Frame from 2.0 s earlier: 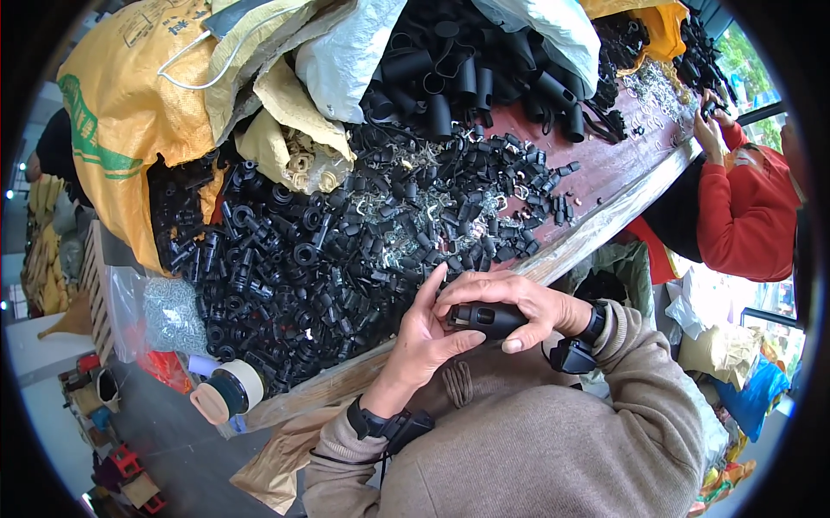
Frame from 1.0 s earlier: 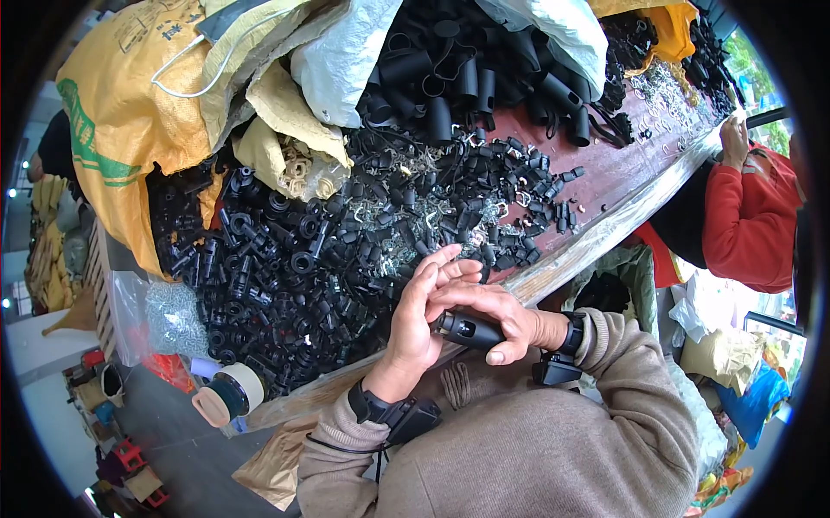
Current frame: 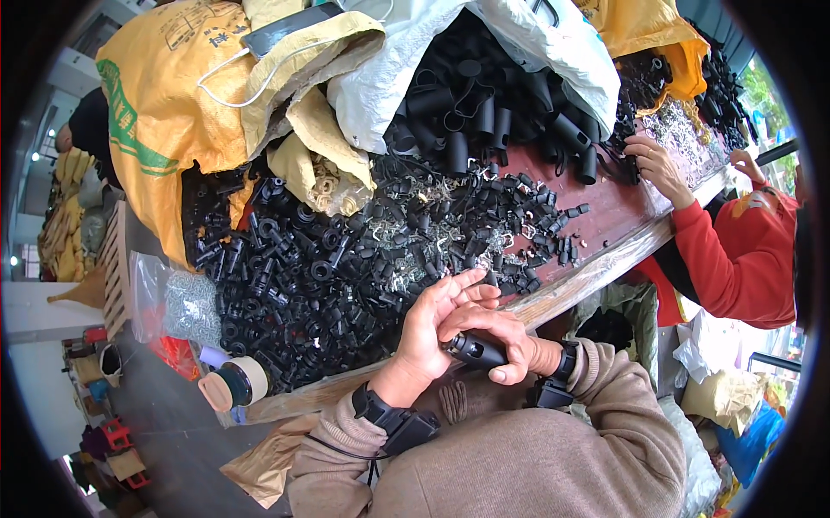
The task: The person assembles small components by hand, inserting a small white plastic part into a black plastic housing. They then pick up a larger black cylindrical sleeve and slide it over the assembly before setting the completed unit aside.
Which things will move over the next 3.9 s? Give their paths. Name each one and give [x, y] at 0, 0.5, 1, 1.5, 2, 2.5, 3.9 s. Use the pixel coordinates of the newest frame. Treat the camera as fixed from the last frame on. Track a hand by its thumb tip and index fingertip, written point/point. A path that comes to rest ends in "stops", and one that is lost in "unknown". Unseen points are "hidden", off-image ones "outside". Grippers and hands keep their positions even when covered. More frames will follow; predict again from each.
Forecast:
black cylindrical sleeve assembly: [479, 351] [477, 355] [509, 358] hidden hidden hidden hidden
black plastic housing: hidden hidden hidden hidden hidden [342, 306] [425, 322]
left hand: [441, 278]/[483, 274] [459, 285]/[490, 287] [480, 294]/[492, 282] [343, 272]/[332, 254] [329, 270]/[322, 266] [347, 313]/[349, 295] [452, 318]/[449, 319]
right hand: [493, 378]/[454, 330] [487, 379]/[456, 336] [525, 383]/[499, 341] [615, 339]/[622, 327] [501, 268]/[502, 260] [504, 258]/[504, 251] [459, 327]/[456, 328]

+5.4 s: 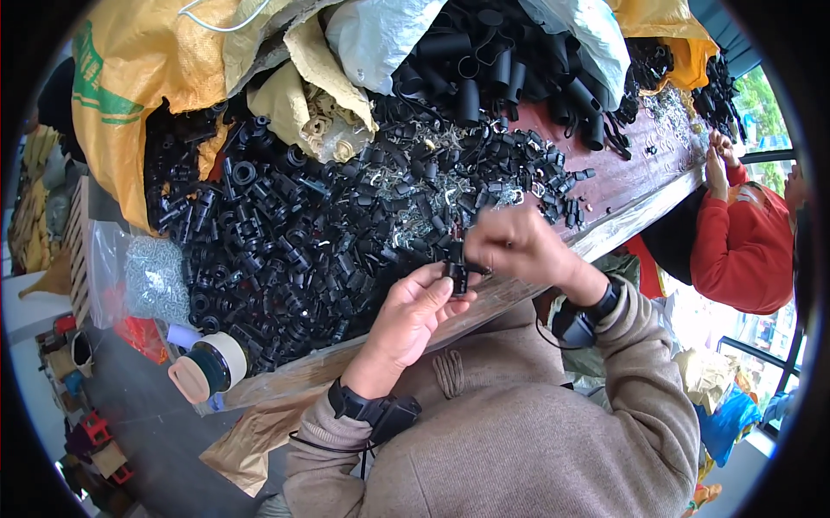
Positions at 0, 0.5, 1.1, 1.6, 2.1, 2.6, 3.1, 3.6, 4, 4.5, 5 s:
black plastic housing: [456, 272] [434, 268] [442, 261] [408, 251] [393, 271] [400, 267] [426, 257] [430, 262] [417, 254] [432, 264] [443, 273]
small metal clip: hidden hidden hidden hidden hidden [453, 247] [449, 268] [450, 269] [437, 256] hidden hidden
left hand: [448, 280]/[466, 268] [423, 281]/[440, 268] [427, 272]/[444, 255] [392, 263]/[413, 247] [378, 285]/[398, 268] [385, 280]/[406, 263] [415, 272]/[426, 253] [421, 279]/[431, 258] [407, 271]/[421, 252] [428, 286]/[433, 261] [429, 287]/[439, 268]
right hand: [475, 259]/[478, 249] [464, 205]/[460, 184] [469, 275]/[464, 263] [466, 262]/[458, 244] [447, 266]/[446, 257] [455, 245]/[459, 239] [456, 263]/[457, 255] [455, 254]/[455, 246] [450, 264]/[453, 258] [456, 257]/[462, 266] [467, 282]/[473, 276]

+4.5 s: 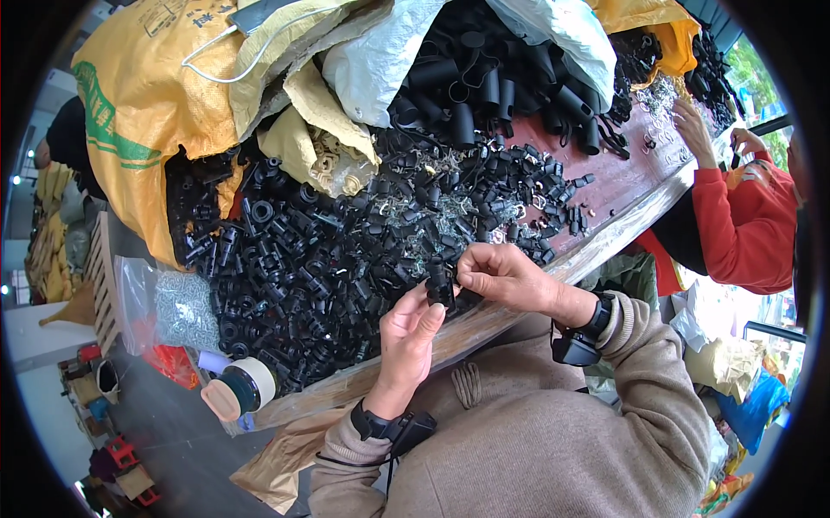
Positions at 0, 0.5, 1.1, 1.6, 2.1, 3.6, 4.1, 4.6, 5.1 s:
black plastic housing: [440, 285] [451, 292] [449, 294] [461, 303] [464, 304] [477, 272] [477, 291] [491, 292] [499, 287]
small white plastic insert: hidden hidden hidden hidden hidden [508, 271] [482, 294] [495, 294] [499, 291]
left hand: [437, 305]/[441, 281] [438, 306]/[448, 288] [433, 309]/[450, 289] [445, 317]/[460, 301] [454, 312]/[467, 301] [470, 288]/[476, 279] [465, 306]/[474, 293] [476, 302]/[485, 293] [487, 294]/[494, 290]
right hand: [462, 276]/[469, 283] [473, 299]/[479, 293] [476, 294]/[479, 293] [485, 305]/[490, 301] [479, 312]/[483, 306] [519, 254]/[504, 260] [496, 278]/[486, 285] [507, 275]/[496, 285] [511, 274]/[507, 281]

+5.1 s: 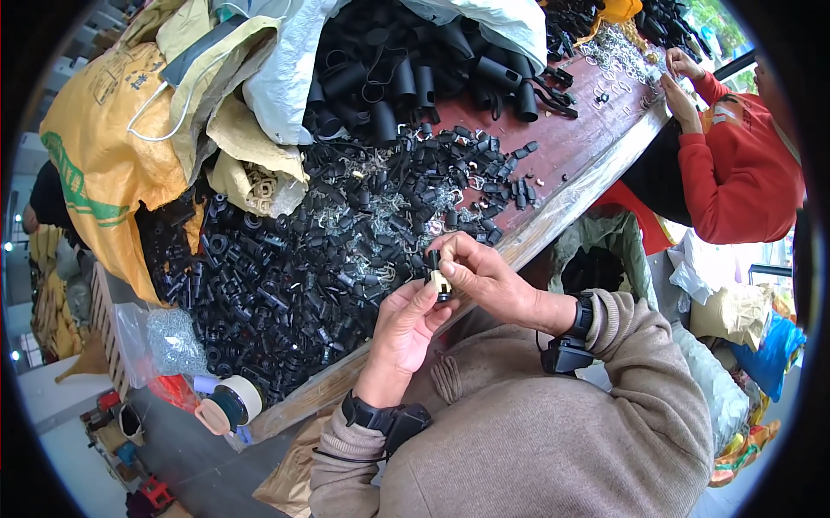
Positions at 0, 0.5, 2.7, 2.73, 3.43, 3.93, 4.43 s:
black plastic housing: [438, 278] [425, 285] [427, 277] [427, 277] [411, 287] [422, 297] [424, 316]
small white plastic insert: [440, 282] [424, 292] [422, 290] [422, 290] [407, 293] [412, 302] [424, 315]
black cylindrical sleeve: [527, 102] [527, 102] [523, 105] [523, 104] [571, 136] [457, 293] [434, 315]
left hand: [427, 288]/[437, 282] [414, 295]/[429, 288] [406, 289]/[424, 283] [405, 289]/[422, 283] [396, 295]/[408, 279] [401, 305]/[411, 287] [424, 316]/[428, 300]
right hand: [446, 264]/[447, 271] [538, 154]/[534, 142] [521, 113]/[525, 90] [519, 113]/[524, 89] [590, 125]/[562, 118] [454, 282]/[435, 277] [424, 308]/[422, 296]

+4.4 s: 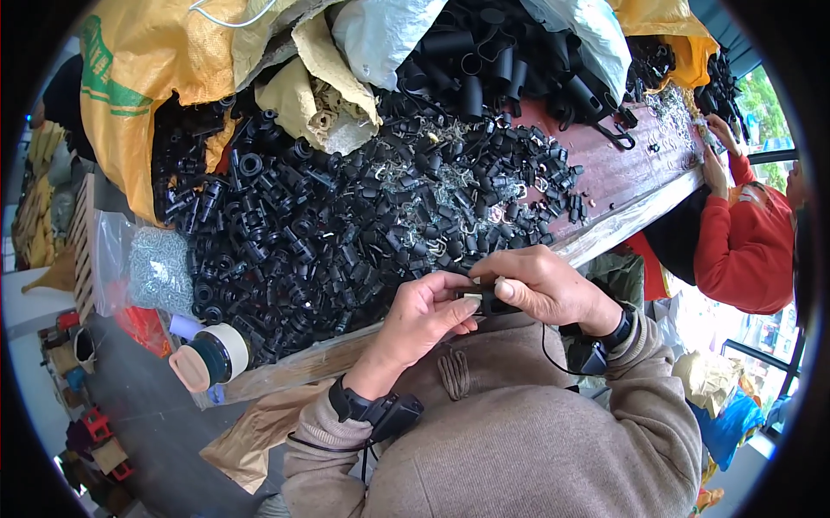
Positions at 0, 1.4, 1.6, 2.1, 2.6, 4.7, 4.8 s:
black cylindrical sleeve: [503, 299] [495, 312] [490, 326] [480, 337] [488, 340] hidden hidden
left hand: [474, 300]/[476, 285] [447, 271]/[466, 268] [437, 253]/[457, 245] [444, 248]/[475, 243] [453, 244]/[487, 244] [396, 277]/[402, 259] [379, 286]/[383, 264]
right hand: [496, 290]/[483, 278] [501, 354]/[467, 292] [496, 365]/[460, 312] [491, 375]/[452, 325] [495, 380]/[465, 333] [748, 417]/[763, 407] [757, 410]/[769, 402]

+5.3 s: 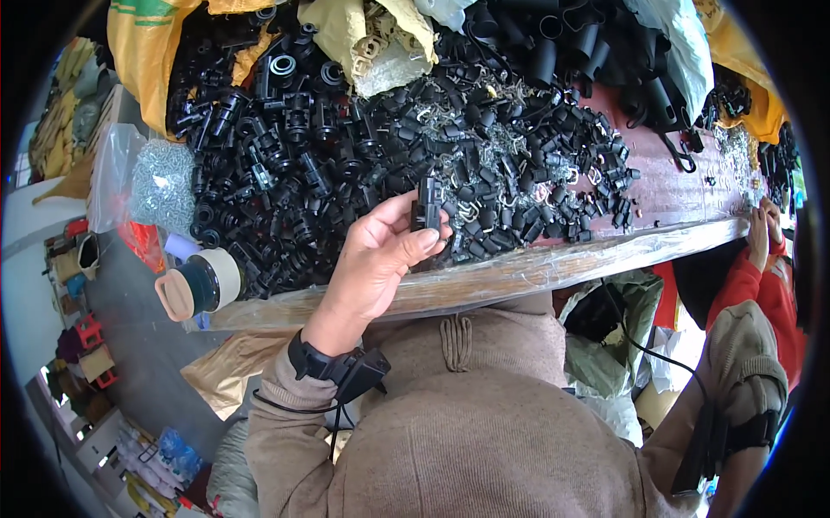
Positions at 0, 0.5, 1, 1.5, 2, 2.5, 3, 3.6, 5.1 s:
black plastic housing: [427, 207] [384, 240] [429, 239] [443, 248] [452, 239] [452, 254] [503, 201] [494, 178] [509, 203]
left hand: [435, 232]/[436, 197] [413, 249]/[409, 236] [417, 239]/[446, 213] [435, 259]/[447, 236] [443, 248]/[456, 231] [442, 262]/[455, 244] [499, 218]/[508, 202] [497, 196]/[501, 186] [507, 219]/[510, 209]
right hand: [739, 438]/[749, 433] [710, 457]/[718, 458] [564, 206]/[563, 195] [558, 197]/[563, 190] [557, 199]/[563, 193] [559, 192]/[566, 192] [541, 205]/[538, 221] [522, 225]/[532, 222] [535, 229]/[542, 232]

